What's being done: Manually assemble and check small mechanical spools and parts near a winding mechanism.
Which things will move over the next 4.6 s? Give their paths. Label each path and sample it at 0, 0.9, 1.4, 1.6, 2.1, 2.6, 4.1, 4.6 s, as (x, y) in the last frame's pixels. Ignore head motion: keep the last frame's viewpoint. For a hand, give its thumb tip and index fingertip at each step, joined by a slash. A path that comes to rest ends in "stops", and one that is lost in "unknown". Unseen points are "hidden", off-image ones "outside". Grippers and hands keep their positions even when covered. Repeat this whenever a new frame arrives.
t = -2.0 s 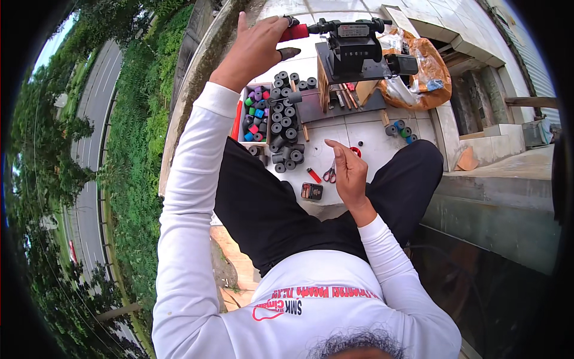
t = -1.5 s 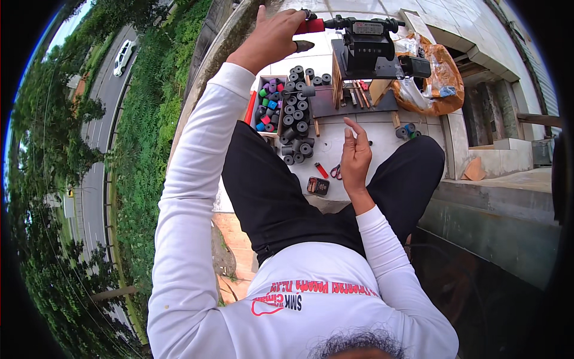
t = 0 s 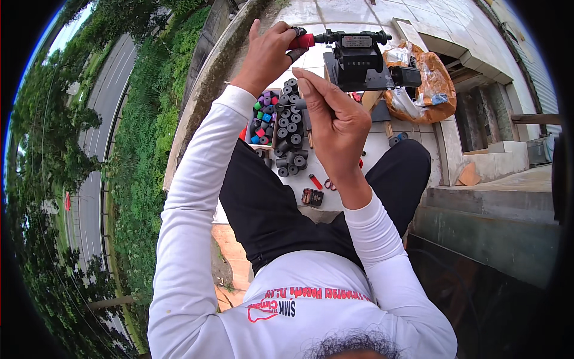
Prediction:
left hand: (299, 48)/(296, 39) (299, 51)/(295, 40) (311, 56)/(298, 37) (312, 57)/(300, 38) (307, 64)/(301, 38) (310, 61)/(307, 37) (320, 88)/(321, 83) (320, 95)/(318, 92)
right hand: (302, 87)/(299, 71) (319, 103)/(313, 104) (312, 85)/(306, 86) (311, 80)/(305, 82) (311, 69)/(305, 70) (309, 66)/(305, 67) (333, 112)/(332, 109) (320, 43)/(315, 30)

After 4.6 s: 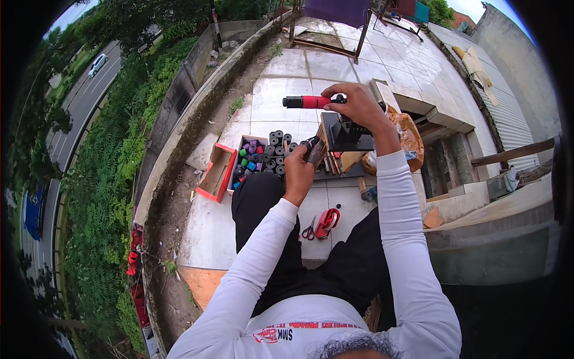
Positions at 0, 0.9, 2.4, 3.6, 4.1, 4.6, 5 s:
left hand: (316, 150)/(313, 148) (323, 127)/(322, 125) (326, 121)/(325, 116) (325, 118)/(324, 114) (325, 118)/(324, 114) (325, 118)/(324, 114) (306, 90)/(300, 88)

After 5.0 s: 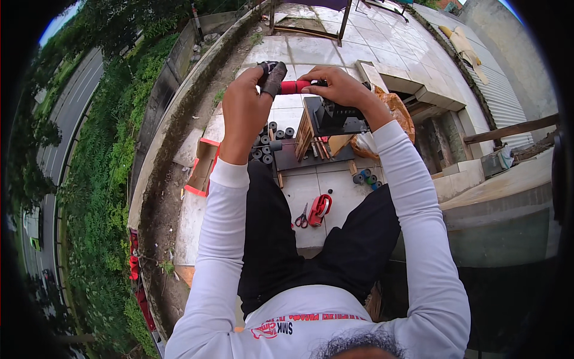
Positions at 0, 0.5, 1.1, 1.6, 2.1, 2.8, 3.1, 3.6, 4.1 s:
red and black spool on winder spindle: (288, 87) (288, 88) (292, 89) (297, 86) (290, 84) (291, 81) (298, 92) (304, 92) (296, 86)
left hand: (282, 76)/(276, 75) (293, 79)/(296, 79) (284, 85)/(295, 81) (278, 79)/(288, 76) (271, 78)/(281, 70) (268, 75)/(281, 66) (298, 76)/(296, 81) (305, 77)/(299, 83) (283, 78)/(289, 75)
right hand: (304, 92)/(300, 82) (306, 86)/(302, 53) (339, 104)/(347, 84) (321, 214)/(320, 215) (313, 219)/(315, 219) (315, 217)/(316, 218) (315, 223)/(315, 224) (308, 226)/(309, 228) (304, 106)/(315, 102)

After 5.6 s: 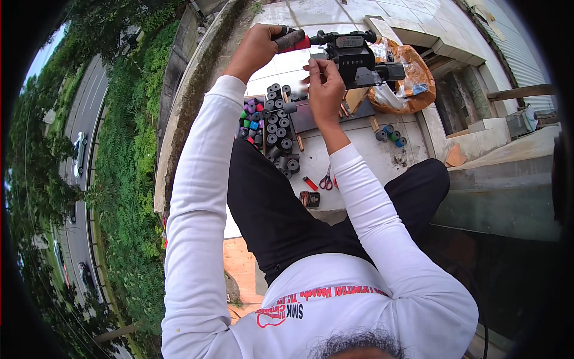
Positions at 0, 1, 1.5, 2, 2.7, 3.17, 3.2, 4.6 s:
left hand: (294, 38)/(293, 34) (277, 32)/(283, 21) (256, 92)/(258, 87) (288, 93)/(294, 90) (291, 145)/(288, 138) (291, 130)/(299, 119) (292, 134)/(299, 122) (293, 155)/(296, 146)
right hand: (311, 61)/(310, 63) (312, 81)/(312, 71) (277, 80)/(274, 72) (293, 113)/(290, 107) (294, 107)/(285, 106) (304, 154)/(297, 150) (305, 156)/(298, 152) (320, 146)/(315, 142)

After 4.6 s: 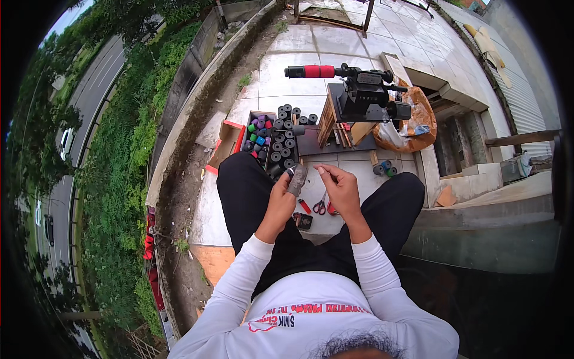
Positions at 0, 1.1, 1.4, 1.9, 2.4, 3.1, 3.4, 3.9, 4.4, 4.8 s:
left hand: (295, 176)/(299, 168) (306, 202)/(308, 196) (306, 214)/(310, 209) (318, 201)/(315, 183) (314, 157)/(316, 149) (308, 130)/(310, 125) (308, 131)/(310, 126) (309, 133)/(311, 129) stops
right hand: (323, 171)/(318, 168) (327, 186)/(313, 184) (327, 189)/(319, 188) (325, 184)/(323, 180) (322, 144)/(319, 142) (310, 82)/(303, 68) (309, 79)/(303, 64) (309, 75)/(307, 67) (307, 72)/(308, 69) (305, 71)/(308, 69)

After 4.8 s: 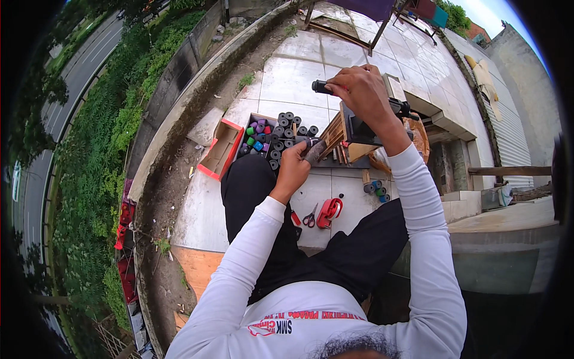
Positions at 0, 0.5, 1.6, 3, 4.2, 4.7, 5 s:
left hand: (320, 150)/(321, 144) (309, 142)/(309, 137) (317, 156)/(317, 152) (323, 105)/(319, 98) (321, 105)/(317, 101) (323, 110)/(322, 105) (322, 114)/(321, 111)
right hand: (330, 87)/(333, 85) (368, 156)/(364, 152) (324, 224)/(324, 224) (341, 140)/(339, 134) (329, 83)/(331, 78) (335, 86)/(328, 77) (361, 85)/(360, 67)

